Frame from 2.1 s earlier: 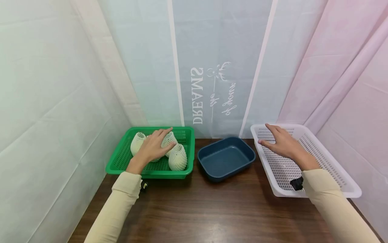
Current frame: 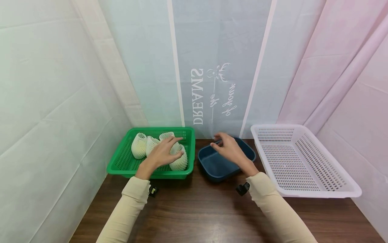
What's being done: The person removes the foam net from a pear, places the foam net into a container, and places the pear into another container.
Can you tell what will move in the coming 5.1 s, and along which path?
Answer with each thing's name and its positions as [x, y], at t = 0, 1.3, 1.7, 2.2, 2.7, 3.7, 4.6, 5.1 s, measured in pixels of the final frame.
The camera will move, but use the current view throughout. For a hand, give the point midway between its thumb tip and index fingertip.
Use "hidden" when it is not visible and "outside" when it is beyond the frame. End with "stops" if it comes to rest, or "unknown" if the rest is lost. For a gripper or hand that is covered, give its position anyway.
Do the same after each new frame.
white foam net: [180, 161] [182, 157] [183, 158] [183, 159] [183, 159] [184, 159] [182, 155] [180, 152]
left hand: [186, 147] [188, 155] [188, 158] [187, 159] [187, 160] [188, 161] [186, 157] [184, 153]
right hand: [215, 140] [197, 148] stops

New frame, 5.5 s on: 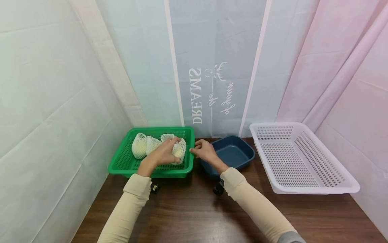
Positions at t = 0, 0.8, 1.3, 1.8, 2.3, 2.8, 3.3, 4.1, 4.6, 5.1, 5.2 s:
yellow pear: [178, 153] [182, 150] [186, 149] [190, 149] [194, 150] [199, 150] [204, 151] [208, 154] [211, 157] [212, 165] [212, 167]
white foam net: [179, 150] [183, 147] [187, 146] [191, 146] [195, 146] [199, 147] [203, 148] [208, 152] [211, 155] [212, 163] [212, 165]
left hand: [183, 151] [188, 148] [192, 147] [196, 148] [201, 148] [206, 146] [209, 147] [209, 154] [212, 158] [213, 166] [214, 168]
right hand: [195, 148] [195, 148] [194, 150] [195, 151] [198, 151] [201, 153] [208, 154] [215, 155] [216, 159] [217, 167] [218, 169]

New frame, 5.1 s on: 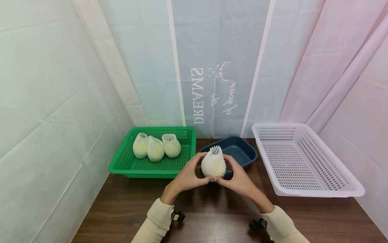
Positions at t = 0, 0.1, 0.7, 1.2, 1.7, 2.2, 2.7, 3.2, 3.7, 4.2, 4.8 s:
yellow pear: [213, 166] [213, 168] [214, 181] [214, 187] [214, 187] [215, 189] [215, 189] [215, 191] [215, 191] [215, 191] [217, 188]
white foam net: [213, 163] [213, 166] [214, 178] [214, 184] [214, 184] [215, 186] [215, 187] [215, 188] [215, 190] stops
left hand: [214, 167] [215, 169] [216, 182] [217, 189] [217, 188] stops
right hand: [219, 168] [219, 170] [219, 183] [219, 189] [220, 188] [220, 191] [220, 190] [222, 177] [218, 180] [220, 184] [218, 190]

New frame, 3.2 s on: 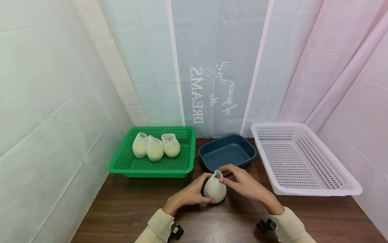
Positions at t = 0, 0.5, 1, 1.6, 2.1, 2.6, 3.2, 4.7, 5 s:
yellow pear: [215, 190] [215, 190] [215, 190] [216, 187] [217, 188] [216, 188] [216, 187] [217, 178] [219, 176]
left hand: [219, 190] [219, 190] [219, 191] [218, 190] [216, 190] [215, 189] [215, 189] [211, 186] [211, 187]
right hand: [222, 177] [217, 179] [220, 184] [217, 189] [219, 190] [218, 190] [219, 189] [219, 180] [220, 177]

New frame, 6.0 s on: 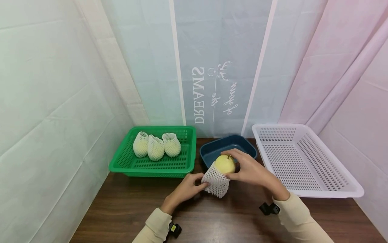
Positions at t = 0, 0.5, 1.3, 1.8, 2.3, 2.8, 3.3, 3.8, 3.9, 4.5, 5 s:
yellow pear: [225, 165] [230, 159] [240, 147] [245, 142] [249, 138] [254, 134] [260, 132] [264, 132] [265, 131] [269, 133] [269, 135]
white foam net: [216, 181] [217, 179] [222, 174] [224, 169] [227, 163] [227, 157] [228, 154] [230, 151] [230, 151] [232, 148] [232, 146]
left hand: [213, 185] [214, 184] [218, 183] [221, 178] [224, 171] [225, 166] [226, 163] [228, 158] [228, 157] [230, 154] [231, 152]
right hand: [226, 166] [231, 159] [242, 147] [247, 141] [252, 137] [257, 133] [262, 131] [268, 130] [269, 130] [274, 131] [274, 133]

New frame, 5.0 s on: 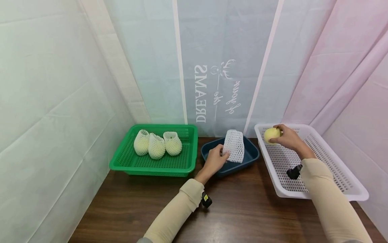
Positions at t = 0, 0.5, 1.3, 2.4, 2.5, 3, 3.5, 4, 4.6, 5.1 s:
left hand: [233, 152] [235, 153] [233, 158] [230, 160] [230, 160] [230, 157] [230, 152] [229, 150] [222, 147] [210, 145]
right hand: [277, 134] [276, 135] [273, 139] [272, 142] [273, 141] [275, 133] [271, 126] [262, 126] [248, 129] [233, 133]

